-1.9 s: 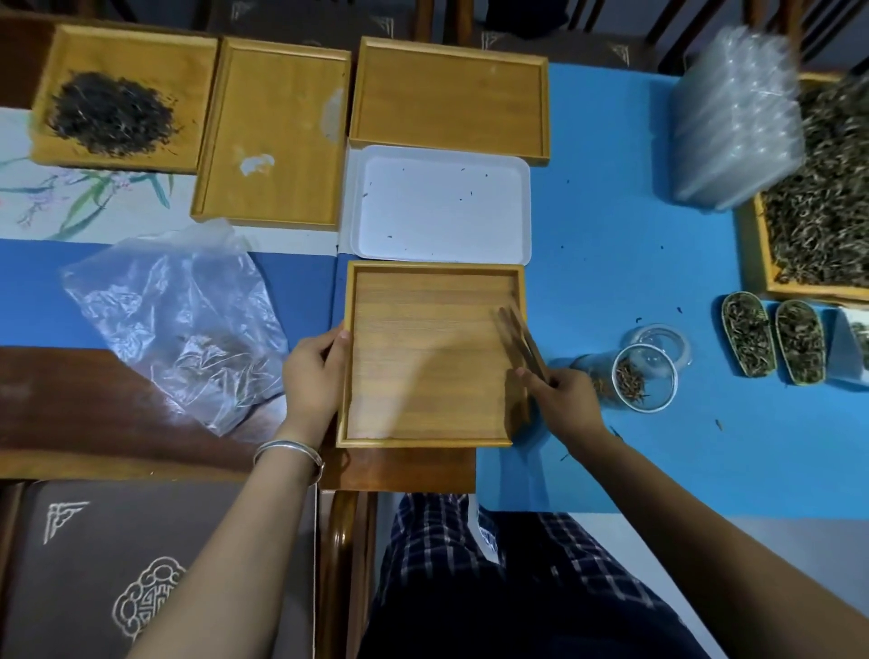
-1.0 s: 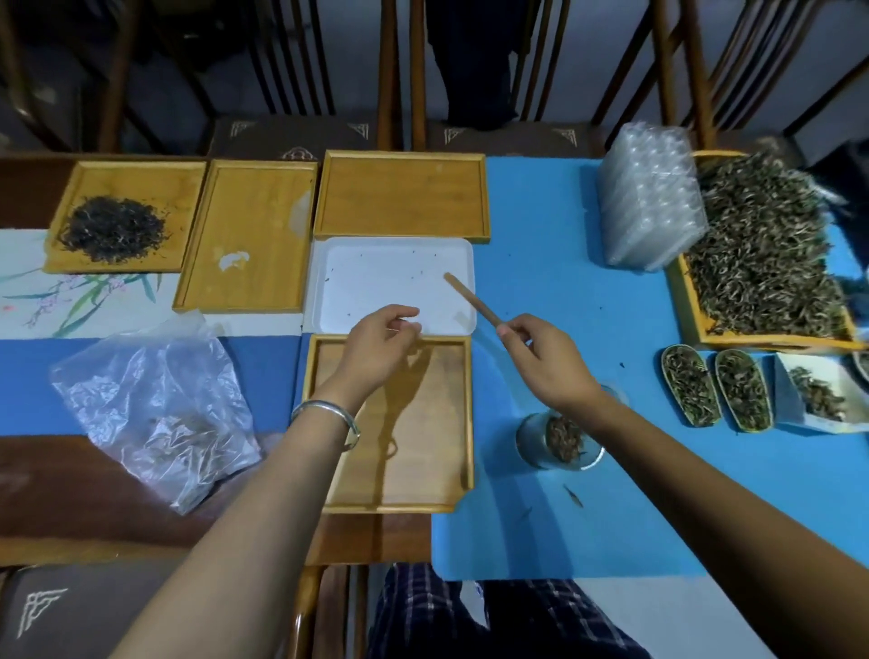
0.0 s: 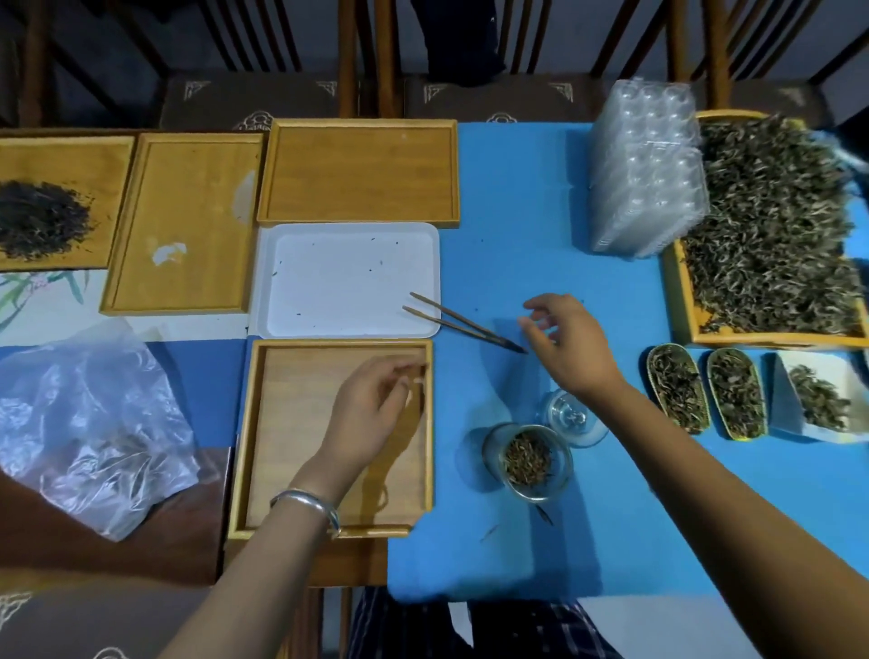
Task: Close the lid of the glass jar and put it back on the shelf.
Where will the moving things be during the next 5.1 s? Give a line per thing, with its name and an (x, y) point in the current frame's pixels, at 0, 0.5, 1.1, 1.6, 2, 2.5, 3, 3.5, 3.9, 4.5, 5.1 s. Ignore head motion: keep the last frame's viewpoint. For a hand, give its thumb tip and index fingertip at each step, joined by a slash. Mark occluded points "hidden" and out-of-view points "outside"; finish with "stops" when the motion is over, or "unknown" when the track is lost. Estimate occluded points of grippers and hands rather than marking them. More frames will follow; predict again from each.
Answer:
glass jar with tea leaves: (527, 459) (527, 459) (524, 450) (514, 445) (509, 444) (513, 442) (514, 440) (507, 432) (502, 427) (510, 448) (510, 449)
left hand: (403, 378)/(420, 357) (488, 485)/(502, 417) (542, 492)/(528, 417) (535, 481)/(510, 412) (536, 481)/(506, 409) (538, 482)/(511, 409) (539, 482)/(517, 408) (527, 469)/(504, 403) (519, 463)/(497, 409) (532, 489)/(512, 413) (530, 489)/(508, 415)
right hand: (523, 318)/(527, 306) (591, 452)/(600, 430) (547, 439)/(601, 383) (510, 483)/(526, 423) (508, 480)/(518, 424) (512, 482)/(521, 426) (512, 476)/(525, 422) (506, 474)/(519, 410) (507, 473)/(519, 405) (496, 475)/(511, 428) (568, 462)/(622, 407)

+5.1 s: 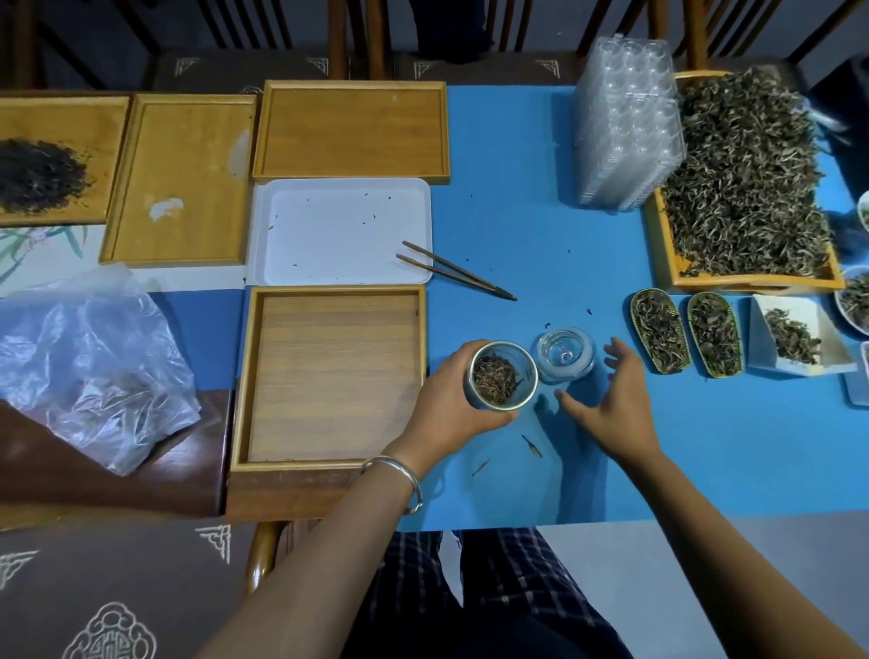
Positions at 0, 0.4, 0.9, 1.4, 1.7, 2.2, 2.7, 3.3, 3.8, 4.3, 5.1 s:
glass jar with tea leaves: (500, 376) (500, 377) (495, 379) (485, 379) (488, 376) (488, 377) (494, 384) (576, 330) outside hidden hidden
glass lid with knob: (563, 353) (575, 354) (533, 368) (488, 374) (487, 371) (488, 372) (500, 377) (603, 314) hidden hidden hidden
left hand: (518, 413)/(497, 345) (518, 415)/(499, 346) (520, 410)/(498, 348) (509, 404)/(497, 348) (511, 403)/(496, 348) (508, 396)/(498, 358) (516, 421)/(500, 344) (596, 372)/(609, 292) outside unknown
right hand: (556, 396)/(606, 344) (545, 365)/(584, 334) (508, 410)/(525, 330) (461, 407)/(478, 336) (455, 392)/(463, 326) (460, 388)/(458, 332) (535, 409)/(555, 369) (531, 362)/(579, 300) outside unknown

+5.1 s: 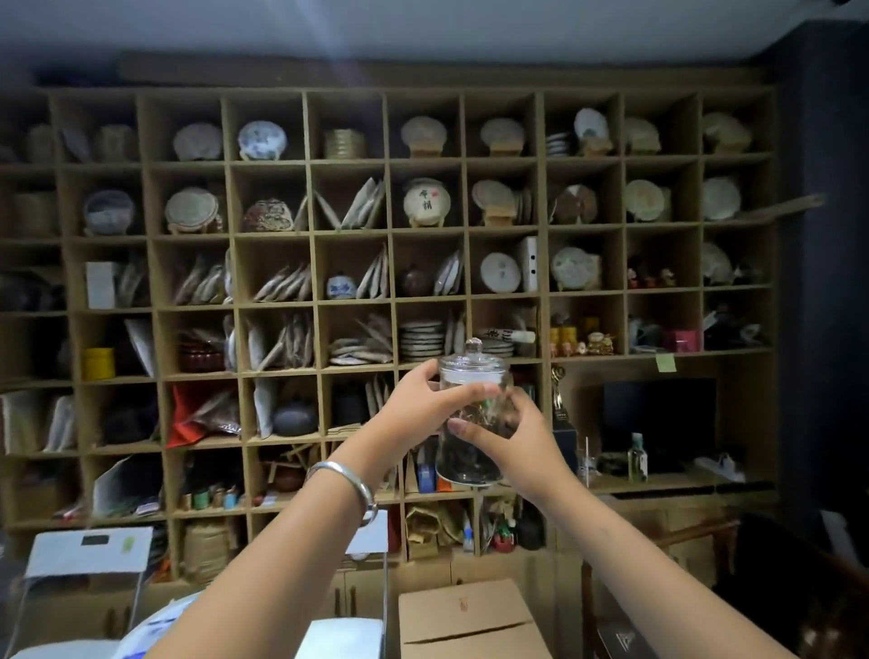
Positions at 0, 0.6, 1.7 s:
glass jar with tea leaves: (472, 427) (444, 359) (414, 342)
glass lid with knob: (474, 361) (443, 329) (414, 325)
left hand: (494, 387)/(471, 370) (454, 336)/(424, 328) (418, 333)/(414, 333)
right hand: (454, 422)/(491, 377) (436, 352)/(449, 337) (407, 340)/(420, 331)

